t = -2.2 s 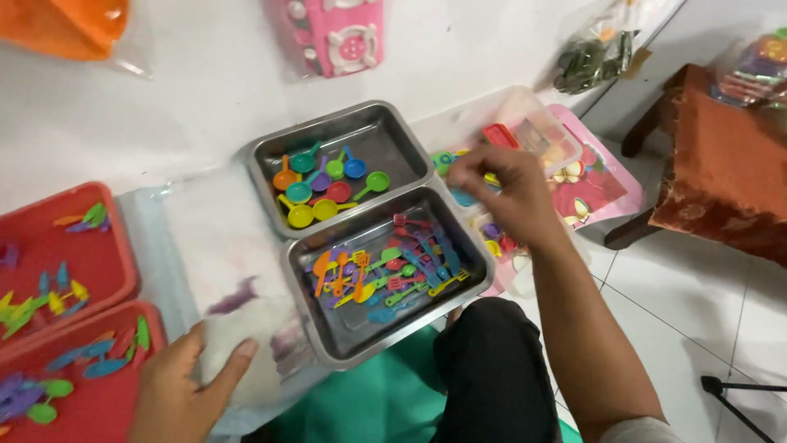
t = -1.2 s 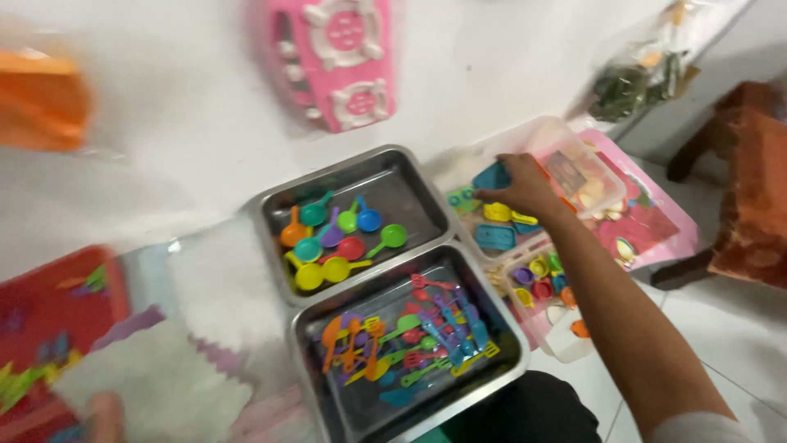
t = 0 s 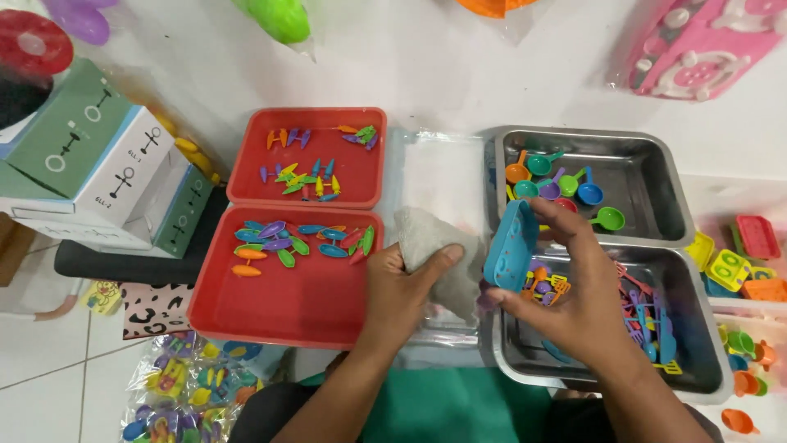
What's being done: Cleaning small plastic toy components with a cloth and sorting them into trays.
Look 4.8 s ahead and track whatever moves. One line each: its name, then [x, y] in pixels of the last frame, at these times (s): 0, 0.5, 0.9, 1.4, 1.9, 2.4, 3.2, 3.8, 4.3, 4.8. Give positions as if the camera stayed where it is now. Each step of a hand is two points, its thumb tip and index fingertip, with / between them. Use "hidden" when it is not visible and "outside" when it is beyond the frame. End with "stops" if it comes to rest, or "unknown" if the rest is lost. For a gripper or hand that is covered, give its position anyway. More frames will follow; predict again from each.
grey and purple cloth: [440, 258] [451, 229] [453, 237] [459, 250] [462, 229] [470, 267] [462, 241] [460, 260] [456, 241] [473, 255]
blue toy stove with orange burners: [512, 246] [483, 271] [478, 271] [493, 263] [466, 289] [505, 253] [471, 299] [494, 263] [475, 286] [494, 282]
left hand: [450, 253]/[445, 261] [438, 257]/[449, 257] [439, 252]/[471, 280] [444, 258]/[485, 267] [437, 253]/[474, 257] [454, 262]/[497, 258] [441, 253]/[484, 257] [447, 257]/[488, 257] [430, 248]/[483, 239] [470, 271]/[494, 267]
right hand: [491, 296]/[537, 202] [470, 318]/[482, 239] [462, 316]/[489, 227] [471, 315]/[499, 218] [446, 326]/[481, 233] [473, 299]/[517, 213] [465, 340]/[466, 254] [474, 314]/[493, 224] [468, 332]/[476, 240] [480, 332]/[494, 234]

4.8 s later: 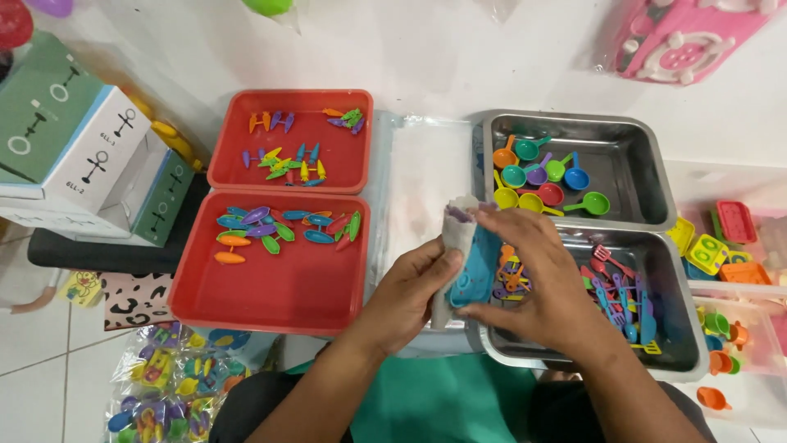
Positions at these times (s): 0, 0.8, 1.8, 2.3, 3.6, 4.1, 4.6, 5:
grey and purple cloth: [455, 240] [436, 228] [439, 254] [399, 216] [470, 243] [404, 224] [412, 231] [409, 222]
blue toy stove with orange burners: [476, 267] [451, 283] [505, 239] [506, 242] [499, 256] [524, 235] [529, 234] [494, 241]
left hand: [452, 256]/[477, 252] [417, 231]/[448, 252] [393, 232]/[431, 222] [405, 232]/[413, 218] [486, 280]/[481, 237] [393, 210]/[402, 219] [436, 235]/[415, 222] [421, 234]/[421, 232]
right hand: [462, 318]/[475, 218] [449, 332]/[478, 250] [492, 284]/[549, 197] [535, 235]/[512, 185] [520, 231]/[482, 213] [568, 210]/[511, 203] [576, 206]/[499, 199] [532, 210]/[475, 225]

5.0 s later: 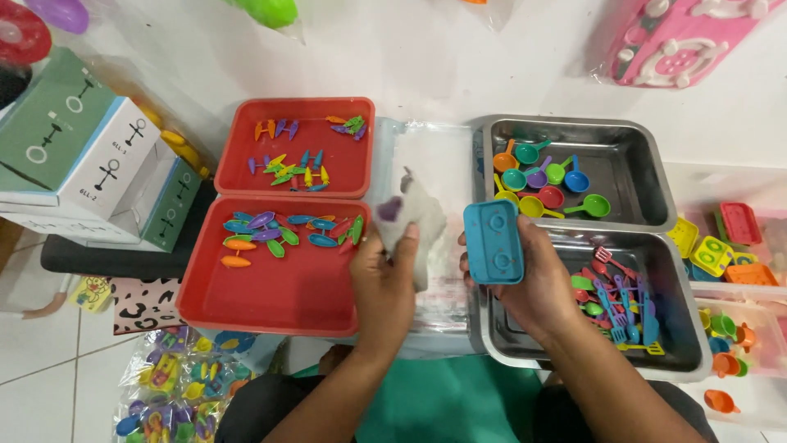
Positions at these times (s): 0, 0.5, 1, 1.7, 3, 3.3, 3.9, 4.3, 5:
grey and purple cloth: [409, 224] [496, 245] [510, 267] [487, 242] [471, 230] [462, 237] [470, 236] [419, 238] [468, 212]
blue toy stove with orange burners: [493, 242] [476, 227] [497, 227] [500, 281] [498, 264] [486, 264] [491, 279] [518, 227] [452, 262]
left hand: [421, 235]/[421, 233] [502, 291]/[506, 258] [498, 303]/[511, 273] [486, 273]/[491, 233] [472, 266]/[477, 228] [461, 251]/[456, 231] [479, 267]/[480, 247] [408, 232]/[428, 221] [438, 244]/[435, 207]
right hand: [530, 211]/[475, 227] [521, 239]/[496, 237] [533, 226]/[500, 242] [518, 235]/[486, 220] [526, 229]/[497, 234] [509, 232]/[485, 238] [466, 263]/[477, 211] [545, 216]/[499, 215] [494, 239]/[462, 223]

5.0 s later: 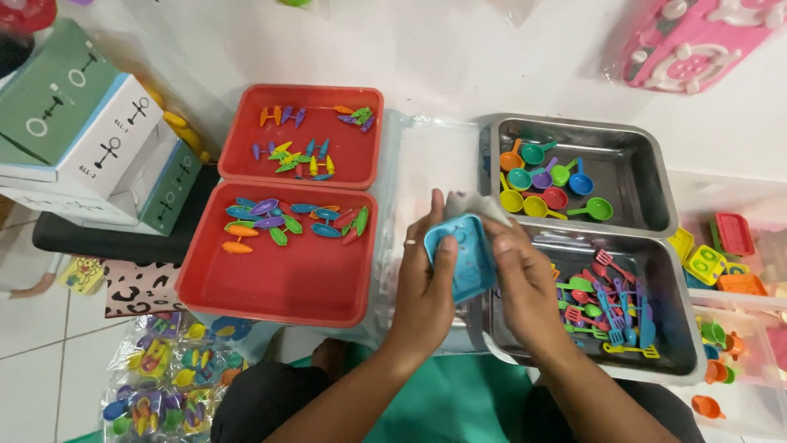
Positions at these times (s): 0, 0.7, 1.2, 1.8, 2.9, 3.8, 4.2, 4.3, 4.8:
grey and purple cloth: [477, 208] [449, 265] [453, 268] [435, 297] [490, 264] [454, 286] [444, 294] [439, 304] [454, 291]
blue toy stove with orange burners: [461, 257] [440, 227] [458, 228] [431, 232] [417, 235] [427, 239] [427, 233] [422, 235] [444, 237]
left hand: [449, 238]/[445, 202] [410, 214]/[461, 200] [421, 219]/[477, 210] [396, 220]/[436, 184] [384, 216]/[417, 174] [393, 226]/[440, 190] [385, 222]/[429, 184] [385, 225]/[430, 187] [414, 232]/[451, 192]
right hand: [503, 236]/[471, 219] [464, 296]/[432, 260] [473, 296]/[438, 256] [454, 321]/[423, 280] [486, 277]/[474, 249] [460, 311]/[437, 270] [455, 314]/[432, 274] [453, 325]/[420, 285] [457, 309]/[439, 275]

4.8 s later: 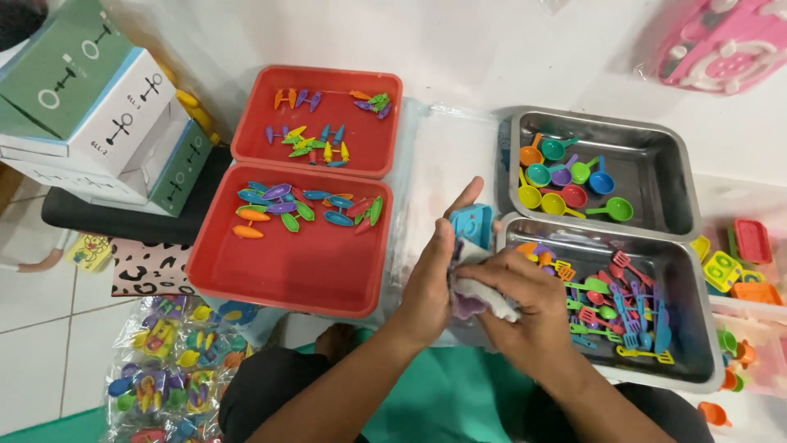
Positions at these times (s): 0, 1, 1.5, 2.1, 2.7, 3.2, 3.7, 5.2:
grey and purple cloth: [476, 288] [501, 267] [503, 267] [507, 263] [503, 279] [475, 297] [480, 290] [497, 266]
blue toy stove with orange burners: [471, 231] [477, 269] [473, 257] [474, 263] [474, 257] [475, 241] [489, 238] [458, 248]
left hand: [442, 225]/[478, 184] [463, 236]/[492, 207] [449, 224]/[484, 189] [459, 233]/[500, 216] [455, 231]/[497, 213] [444, 225]/[497, 214] [453, 228]/[505, 211] [433, 223]/[469, 189]
right hand: [477, 306]/[462, 270] [498, 284]/[491, 238] [498, 269]/[490, 244] [510, 264]/[493, 244] [501, 308]/[485, 260] [480, 315]/[462, 271] [472, 301]/[463, 263] [490, 278]/[480, 239]

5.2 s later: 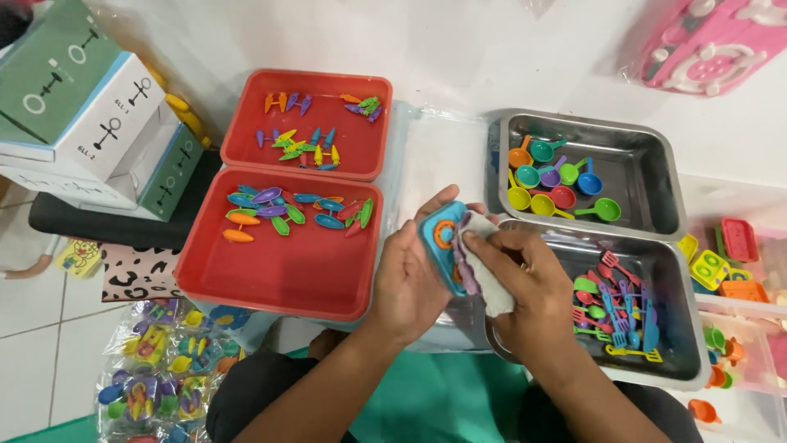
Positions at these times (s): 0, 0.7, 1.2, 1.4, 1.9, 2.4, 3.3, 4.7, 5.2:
grey and purple cloth: [486, 265] [504, 271] [466, 293] [481, 278] [477, 277] [461, 308] [488, 294] [478, 237] [540, 235]
blue toy stove with orange burners: [446, 247] [469, 240] [453, 235] [449, 245] [439, 241] [432, 238] [457, 232] [461, 235] [490, 229]
left hand: [422, 223]/[457, 189] [458, 243]/[479, 200] [426, 226]/[464, 189] [421, 221]/[463, 185] [403, 220]/[444, 177] [403, 224]/[435, 180] [440, 243]/[464, 191] [469, 237]/[451, 193] unknown
right hand: [479, 277]/[468, 239] [492, 281]/[483, 239] [458, 293]/[451, 259] [465, 282]/[459, 251] [462, 292]/[458, 254] [451, 316]/[441, 282] [463, 293]/[466, 266] [470, 268]/[473, 226] [500, 242]/[519, 230]

